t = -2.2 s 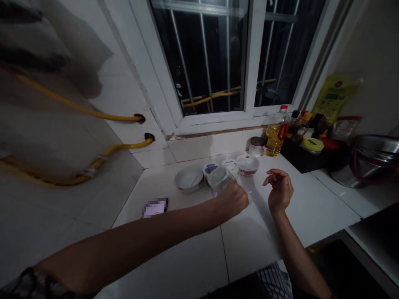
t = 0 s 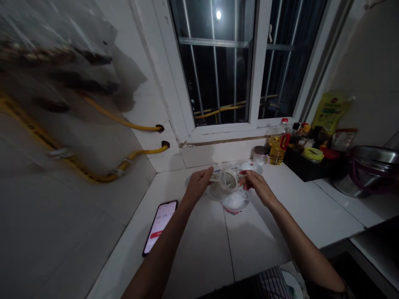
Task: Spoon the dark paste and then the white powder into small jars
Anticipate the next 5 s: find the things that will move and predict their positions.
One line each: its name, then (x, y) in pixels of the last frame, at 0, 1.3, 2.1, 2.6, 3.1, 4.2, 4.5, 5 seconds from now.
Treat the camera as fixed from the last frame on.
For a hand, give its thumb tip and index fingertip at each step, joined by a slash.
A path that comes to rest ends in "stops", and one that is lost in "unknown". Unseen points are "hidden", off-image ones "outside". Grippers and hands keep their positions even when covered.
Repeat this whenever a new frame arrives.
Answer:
clear jar with cream rim and flip lid: (224, 183) (200, 208) (195, 207) (203, 207) hidden (216, 202) stops
bowl of white powder: (236, 200) (236, 200) (236, 200) (235, 199) (248, 204) stops
small white plastic spoon: hidden hidden (245, 197) (262, 205) (262, 205) (262, 205) (260, 204) (256, 198)
left hand: (217, 168)/(210, 183) (207, 194)/(208, 189) (195, 187)/(202, 189) (200, 188)/(206, 188) unknown
right hand: (246, 170)/(240, 175) (212, 172)/(208, 168) (244, 187)/(247, 189) (242, 193)/(239, 194) (255, 196)/(251, 196) (256, 180)/(259, 188) (262, 202)/(266, 200) (253, 193)/(254, 194)

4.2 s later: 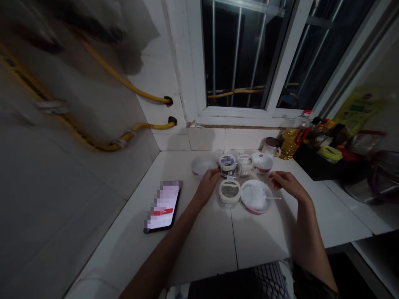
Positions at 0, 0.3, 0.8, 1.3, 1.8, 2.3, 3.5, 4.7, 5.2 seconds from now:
clear jar with cream rim and flip lid: (229, 193) (229, 193) (229, 193) (229, 193) (230, 189) (230, 183) stops
small white plastic spoon: (270, 198) (268, 198) (264, 191) (264, 191) (264, 191) (264, 190) (261, 189) (261, 183) (262, 184)
left hand: (220, 174)/(219, 172) (238, 206)/(243, 206) (259, 227)/(267, 220) (242, 205)/(246, 197) (229, 201)/(230, 184) (230, 192)/(228, 181) (251, 212)/(249, 210) stops
right hand: (270, 173)/(269, 182) (275, 196)/(277, 194) (265, 186)/(265, 187) (267, 178)/(267, 183) (264, 179)/(265, 184) (266, 179)/(266, 183) (268, 180)/(267, 184) (267, 174)/(265, 178) (268, 173)/(265, 178)

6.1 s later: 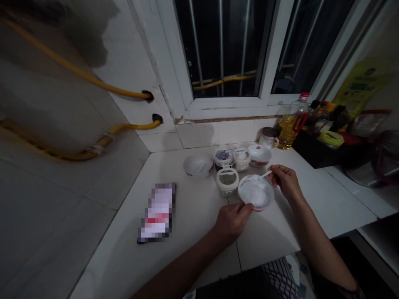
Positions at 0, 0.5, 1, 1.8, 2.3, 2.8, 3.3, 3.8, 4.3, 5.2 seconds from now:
small white plastic spoon: (264, 176) (250, 168) (245, 170) (264, 177) (261, 175) (259, 177) (257, 174) (233, 179) (258, 173) (260, 176)
right hand: (270, 166)/(269, 171) (261, 158)/(259, 163) (255, 165)/(252, 168) (266, 167)/(268, 172) (265, 167)/(265, 172) (260, 170)/(261, 176) (263, 166)/(264, 169) (244, 175)/(238, 175) (268, 165)/(264, 169) (266, 169)/(265, 169)

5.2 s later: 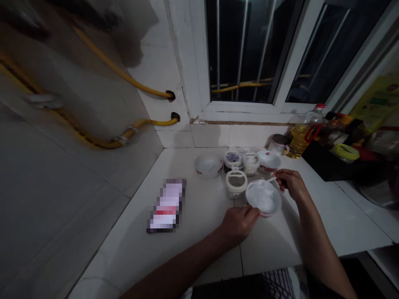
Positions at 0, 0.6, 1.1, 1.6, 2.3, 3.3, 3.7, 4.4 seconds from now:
small white plastic spoon: (269, 182) (256, 173) (261, 175) (268, 183) (271, 184) (266, 181) (263, 176) (269, 178)
right hand: (275, 176)/(274, 176) (269, 169)/(266, 170) (273, 172)/(268, 174) (275, 177)/(273, 179) (276, 178)/(273, 180) (274, 176)/(272, 176) (273, 171)/(271, 171) (280, 171)/(276, 174)

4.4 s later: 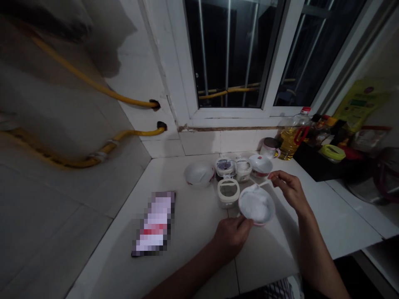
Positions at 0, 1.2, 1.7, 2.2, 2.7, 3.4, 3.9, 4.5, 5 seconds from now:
small white plastic spoon: (262, 184) (254, 186) (238, 188) (261, 192) (267, 188) (248, 183) (246, 186) (261, 192) (264, 188)
right hand: (271, 177)/(268, 180) (263, 180)/(261, 180) (256, 188)/(247, 190) (267, 187)/(264, 190) (277, 180)/(273, 181) (261, 177)/(258, 179) (261, 183)/(254, 184) (265, 185)/(262, 188) (272, 181)/(268, 182)

